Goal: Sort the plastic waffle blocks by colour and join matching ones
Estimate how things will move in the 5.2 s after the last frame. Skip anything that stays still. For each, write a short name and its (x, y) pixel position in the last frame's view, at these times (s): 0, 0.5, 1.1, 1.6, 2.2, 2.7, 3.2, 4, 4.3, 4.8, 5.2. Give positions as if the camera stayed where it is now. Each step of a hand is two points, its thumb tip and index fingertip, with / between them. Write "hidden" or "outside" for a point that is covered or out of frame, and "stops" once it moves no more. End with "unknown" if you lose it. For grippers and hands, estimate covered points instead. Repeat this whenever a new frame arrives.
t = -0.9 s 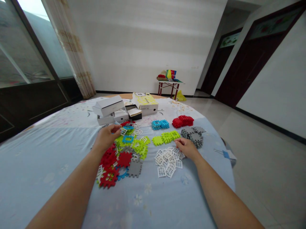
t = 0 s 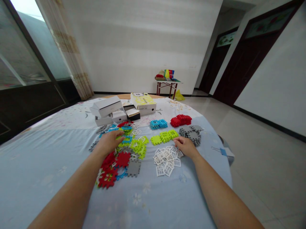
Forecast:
blue waffle frame block: (127, 140) (126, 139) (126, 142) (130, 132) (154, 122) stops
left hand: (125, 138)/(126, 134) (128, 140)/(128, 140) (126, 141)/(122, 137) (132, 138)/(128, 131) (156, 124)/(153, 119) (157, 125)/(154, 119) (151, 119)/(147, 114) (137, 150)/(137, 138) (135, 145)/(135, 139) (136, 143)/(136, 135) (141, 147)/(141, 139)

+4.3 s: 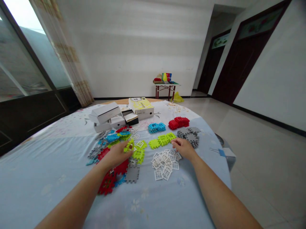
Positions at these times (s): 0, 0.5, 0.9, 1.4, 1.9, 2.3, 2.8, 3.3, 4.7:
green waffle block with white window: (141, 144) (141, 144) (141, 144) (142, 144) (153, 139) (154, 142) stops
left hand: (133, 150)/(134, 144) (134, 148)/(134, 140) (140, 152)/(140, 143) (143, 147)/(142, 137) (158, 142)/(154, 134) (148, 141)/(144, 135) (156, 152)/(157, 144) (146, 142)/(144, 136) (136, 145)/(137, 144)

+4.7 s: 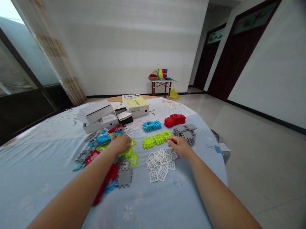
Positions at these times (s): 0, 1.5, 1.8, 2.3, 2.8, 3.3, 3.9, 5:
lime green waffle block: hidden hidden hidden hidden (126, 153) (123, 150) (126, 152) (153, 135)
left hand: (130, 145)/(131, 144) (127, 153)/(127, 151) (129, 156)/(126, 152) (122, 147)/(122, 151) (128, 155)/(127, 152) (123, 148)/(123, 150) (127, 154)/(123, 148) (155, 140)/(150, 134)
right hand: (168, 142)/(166, 142) (167, 143)/(166, 145) (167, 144)/(166, 145) (167, 144)/(166, 145) (167, 145)/(166, 145) (167, 145)/(166, 146) (167, 145)/(166, 145) (169, 147)/(168, 148)

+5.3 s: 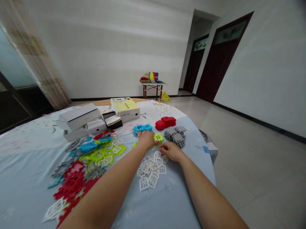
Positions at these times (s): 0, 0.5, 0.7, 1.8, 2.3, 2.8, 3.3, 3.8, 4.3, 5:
green waffle frame block: (120, 170) (120, 170) (120, 170) (121, 163) (122, 160) (119, 160) (148, 140) stops
left hand: (160, 141)/(154, 136) (128, 142)/(126, 139) (116, 151)/(115, 148) (124, 164)/(123, 153) (123, 164)/(123, 152) (120, 166)/(119, 154) (149, 144)/(147, 135) (132, 146)/(129, 139) (118, 155)/(117, 152) (119, 152)/(119, 154)
right hand: (160, 150)/(158, 151) (160, 150)/(158, 151) (160, 149)/(159, 150) (157, 143)/(156, 144) (159, 142)/(159, 146) (161, 142)/(159, 145) (160, 141)/(159, 144) (160, 142)/(159, 146) stops

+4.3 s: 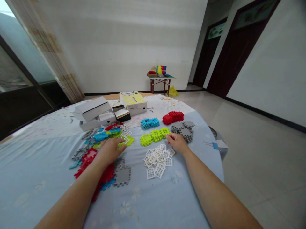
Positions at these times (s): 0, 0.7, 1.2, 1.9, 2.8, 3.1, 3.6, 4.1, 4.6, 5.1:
solid green waffle block: (128, 141) (128, 140) (122, 146) (123, 145) (146, 137) stops
left hand: (127, 145)/(125, 142) (128, 143)/(128, 144) (119, 139)/(118, 141) (125, 149)/(121, 142) (150, 143)/(147, 131) (147, 143)/(146, 131) (147, 145)/(147, 131) (147, 145)/(145, 129) (113, 145)/(111, 144) (110, 147)/(110, 146)

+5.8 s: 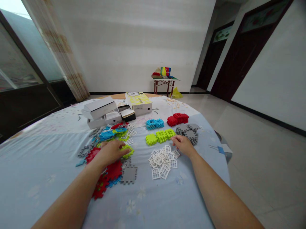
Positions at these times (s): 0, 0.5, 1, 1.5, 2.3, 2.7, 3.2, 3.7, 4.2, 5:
green waffle frame block: (127, 151) (137, 142) (168, 131) stops
solid green waffle block: hidden hidden hidden hidden (125, 148) (123, 143) (120, 148) (153, 131) (161, 133) (161, 135)
left hand: (130, 149)/(125, 150) (140, 146)/(136, 135) (170, 135)/(167, 125) (148, 126)/(145, 122) (129, 151)/(126, 142) (130, 142)/(127, 131) (121, 151)/(121, 140) (152, 136)/(150, 125) (162, 138)/(161, 128) (126, 144)/(123, 140)

